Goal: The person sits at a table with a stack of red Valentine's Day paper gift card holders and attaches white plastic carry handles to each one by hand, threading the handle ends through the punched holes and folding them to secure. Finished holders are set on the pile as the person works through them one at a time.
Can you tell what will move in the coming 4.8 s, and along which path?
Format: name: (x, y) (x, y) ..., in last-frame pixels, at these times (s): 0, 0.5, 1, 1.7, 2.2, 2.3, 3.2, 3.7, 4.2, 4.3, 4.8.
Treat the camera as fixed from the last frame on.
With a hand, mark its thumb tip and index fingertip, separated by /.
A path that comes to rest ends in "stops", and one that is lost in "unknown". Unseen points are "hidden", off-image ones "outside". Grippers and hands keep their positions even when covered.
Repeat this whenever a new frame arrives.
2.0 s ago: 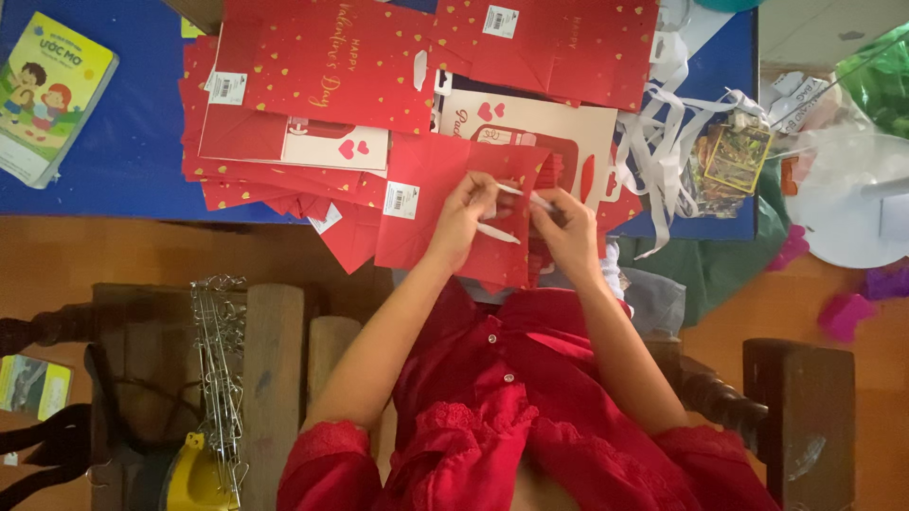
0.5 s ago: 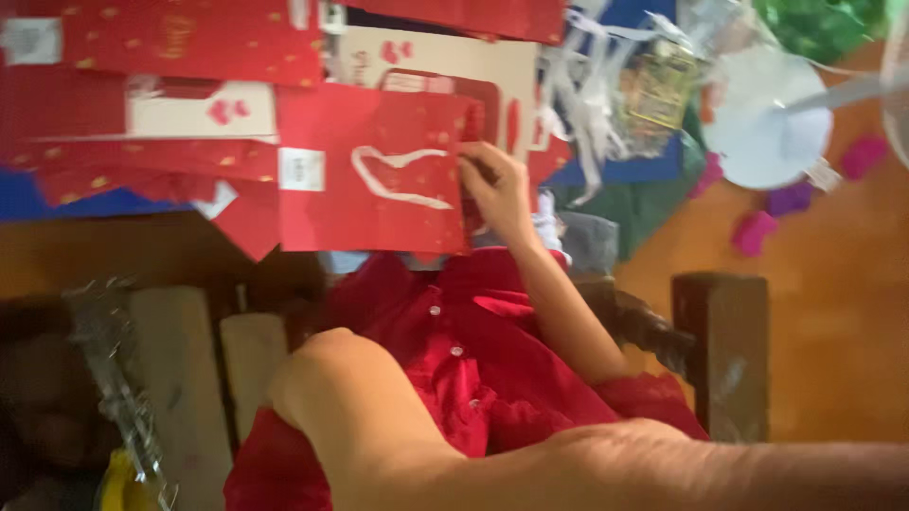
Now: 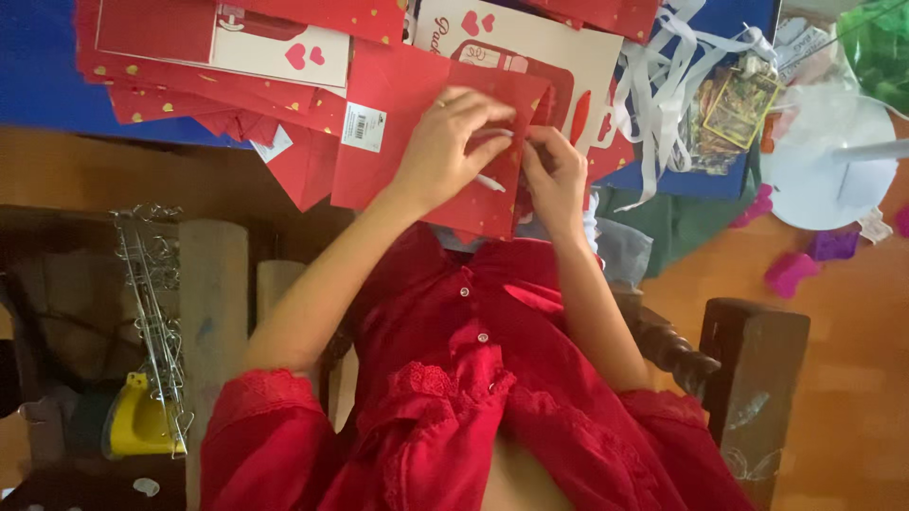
red gift bag with gold hearts: (440, 139) (424, 129) (421, 132) (425, 135) (413, 126) (414, 127) (417, 125) stops
white ribbon handle: (486, 156) (463, 137) (468, 169) (457, 91) (464, 81) (466, 82) (460, 98) (459, 93) (460, 94) (455, 93) (449, 98)
left hand: (511, 140)/(513, 111) (474, 111)/(468, 103) (485, 118)/(481, 110) (505, 196)/(479, 149) (476, 160)/(469, 138) (473, 159)/(467, 141) (480, 134)/(482, 122) stops
right hand: (526, 147)/(522, 139) (514, 128)/(511, 120) (515, 133)/(511, 129) (525, 136)/(518, 129) (479, 182)/(483, 153) (477, 185)/(487, 155) (482, 169)/(481, 155) (487, 165)/(492, 148) (500, 150)/(501, 138) (485, 167)/(487, 148) (504, 148)/(508, 139)

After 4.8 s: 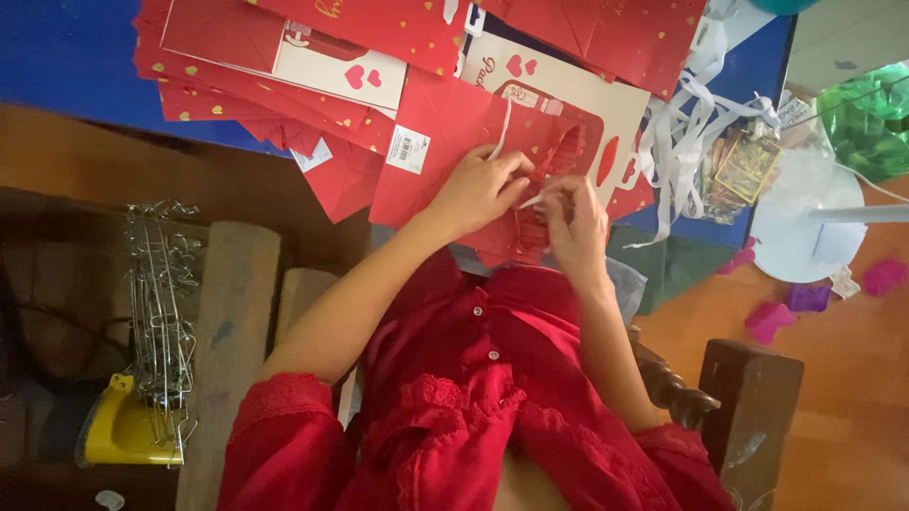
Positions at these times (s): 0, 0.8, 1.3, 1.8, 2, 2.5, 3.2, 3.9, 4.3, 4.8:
white ribbon handle: (500, 145) (502, 149) (537, 212) (544, 202) (541, 207) (545, 199) (533, 205) (530, 210) (542, 214) (531, 212)
left hand: (527, 182)/(527, 168) (525, 184)/(528, 170) (527, 183)/(529, 171) (528, 185)/(529, 172) (527, 186)/(529, 173) (531, 188)/(529, 178) (531, 187)/(529, 179) (525, 203)/(520, 202) (513, 215)/(515, 213) (520, 212)/(521, 199)
right hand: (546, 194)/(550, 186) (527, 210)/(531, 200) (527, 215)/(529, 200) (536, 207)/(539, 195) (526, 212)/(532, 194) (545, 197)/(547, 191) (537, 205)/(542, 198) (536, 215)/(538, 205) (537, 216)/(540, 210) (543, 216)/(544, 210)

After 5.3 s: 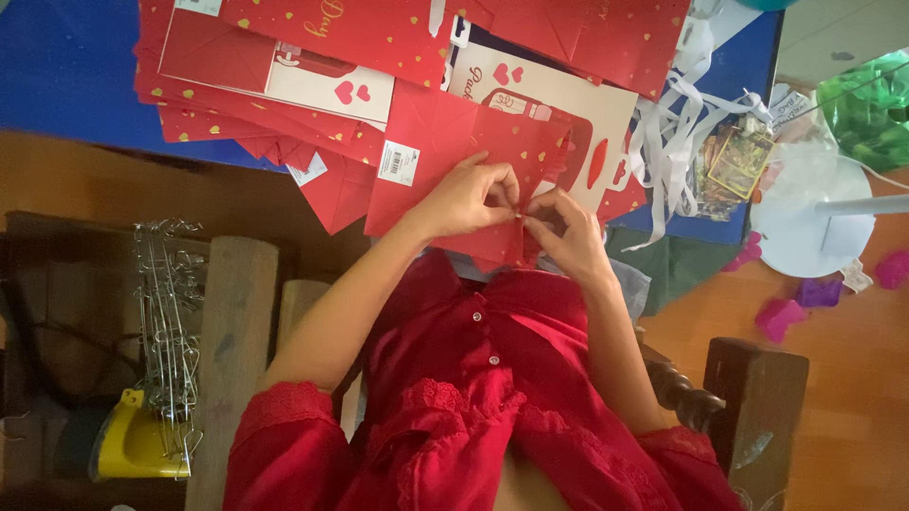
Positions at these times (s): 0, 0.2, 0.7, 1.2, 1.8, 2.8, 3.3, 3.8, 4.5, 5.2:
red gift bag with gold hearts: (466, 176) (466, 175) (465, 178) (459, 189) (482, 190) (575, 67) stops
cream 'Packed with Love' gift bag: (540, 111) (540, 111) (540, 111) (540, 111) (540, 111) (529, 158) (527, 159) (522, 160) (490, 172) (493, 171)
red ribbon handle: (596, 162) (596, 162) (596, 162) (596, 162) (596, 162) (596, 162) (596, 162) (596, 162) (547, 185) (550, 183)
left hand: (508, 216)/(507, 200) (512, 216)/(510, 199) (515, 216)/(510, 197) (509, 220)/(503, 202) (526, 206)/(520, 192) (524, 230)/(535, 186) (525, 239)/(532, 187) (537, 233)/(531, 201) (534, 207)/(523, 189) (543, 203)/(537, 203)
right hand: (529, 224)/(532, 211) (526, 222)/(528, 209) (539, 211)/(538, 204) (717, 92)/(730, 66) (520, 266)/(565, 200) (592, 178)/(591, 161) (599, 197)/(622, 157) (584, 191)/(608, 160) (547, 207)/(552, 213) (559, 196)/(558, 181)

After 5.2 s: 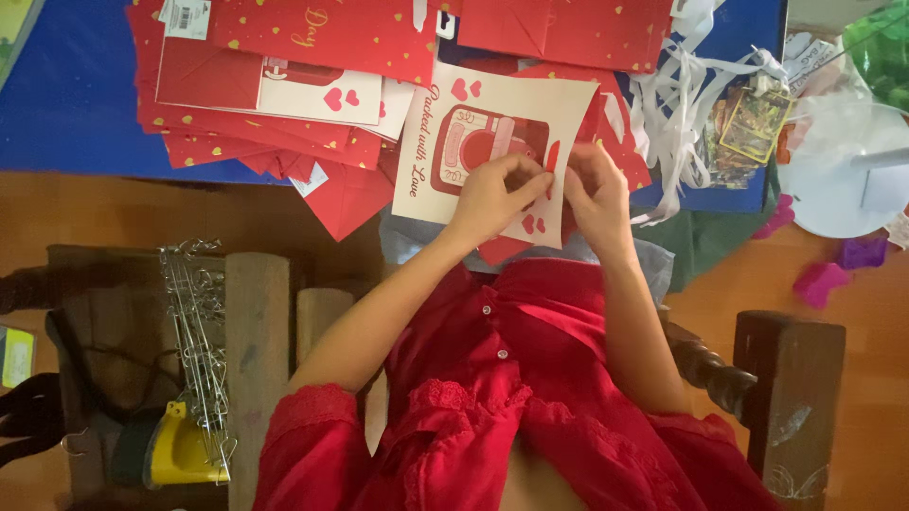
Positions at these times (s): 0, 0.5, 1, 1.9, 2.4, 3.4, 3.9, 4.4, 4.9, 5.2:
red ribbon handle: (551, 159) (547, 165) (542, 179) (551, 182) (552, 163) (541, 190) (535, 195) (527, 205) (525, 214) (521, 218)
left hand: (548, 181)/(542, 181) (542, 188)/(534, 192) (532, 206)/(519, 203) (548, 168)/(543, 172) (575, 172)/(558, 147) (558, 148)/(555, 137) (550, 145)/(549, 136) (551, 142)/(552, 135) (555, 146)/(555, 135) (547, 142)/(545, 138)
right hand: (565, 172)/(563, 156) (557, 167)/(552, 161) (562, 165)/(559, 156) (569, 156)/(561, 153) (581, 150)/(572, 146) (576, 149)/(572, 137) stops

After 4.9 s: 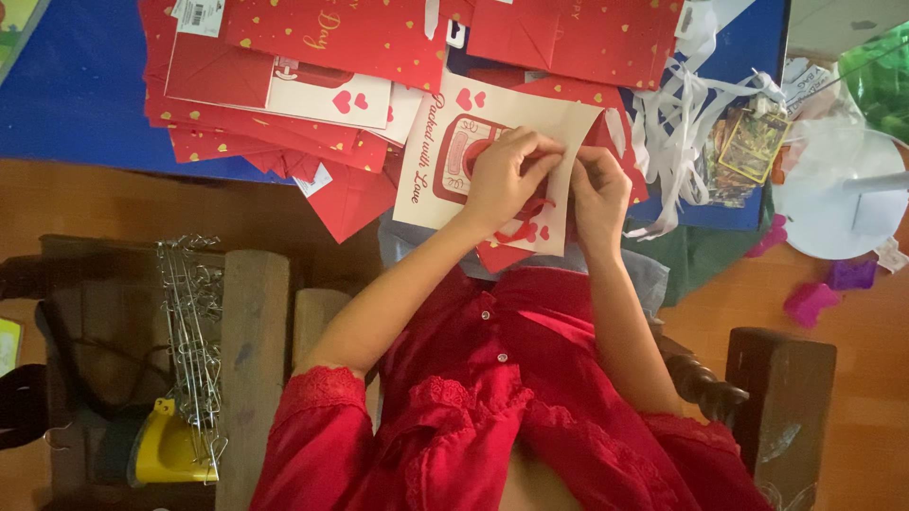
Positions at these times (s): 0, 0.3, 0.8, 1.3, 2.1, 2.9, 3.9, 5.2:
red ribbon handle: (525, 224) (522, 228) (523, 225) (474, 137) (466, 142) (467, 143) (594, 176) (576, 195)
left hand: (556, 158)/(557, 147) (549, 155)/(547, 150) (543, 155)/(539, 151) (569, 191)/(567, 170) (558, 214)/(533, 205) (550, 210)/(529, 205) stops
right hand: (570, 160)/(568, 154) (571, 160)/(570, 154) (569, 163)/(567, 157) (579, 156)/(572, 149) (558, 217)/(554, 203) (556, 208)/(559, 191) (559, 208)/(564, 184) (557, 202)/(560, 195)

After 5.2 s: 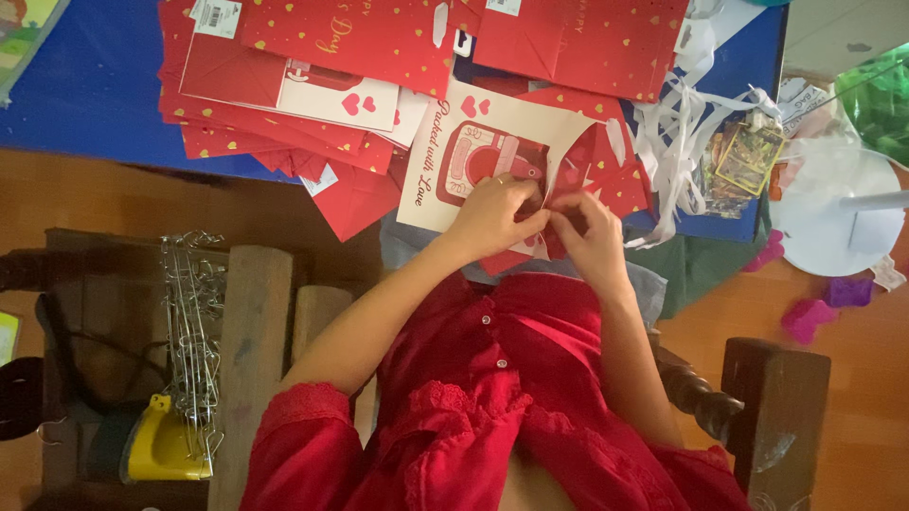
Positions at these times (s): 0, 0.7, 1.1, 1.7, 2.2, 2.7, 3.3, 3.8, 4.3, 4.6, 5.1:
red ribbon handle: (574, 207) (597, 172) (575, 185) (590, 179) (588, 179) (594, 178) (595, 178) (596, 182) (593, 181) (594, 184) (616, 172)
left hand: (546, 216)/(527, 210) (551, 218)/(530, 210) (551, 218)/(530, 208) (546, 208)/(532, 208) (544, 214)/(537, 208) (549, 210)/(544, 207) (545, 215)/(539, 215) (541, 213)/(535, 209) (547, 216)/(539, 215) (555, 212)/(548, 216) (569, 237)/(549, 200)
right hand: (555, 213)/(558, 206) (564, 205)/(567, 200) (552, 223)/(556, 208) (559, 221)/(563, 209) (561, 223)/(560, 210) (565, 220)/(565, 204) (565, 213)/(565, 209) (562, 216)/(564, 207) (566, 214)/(573, 215) (572, 210)/(580, 214) (593, 198)/(595, 198)

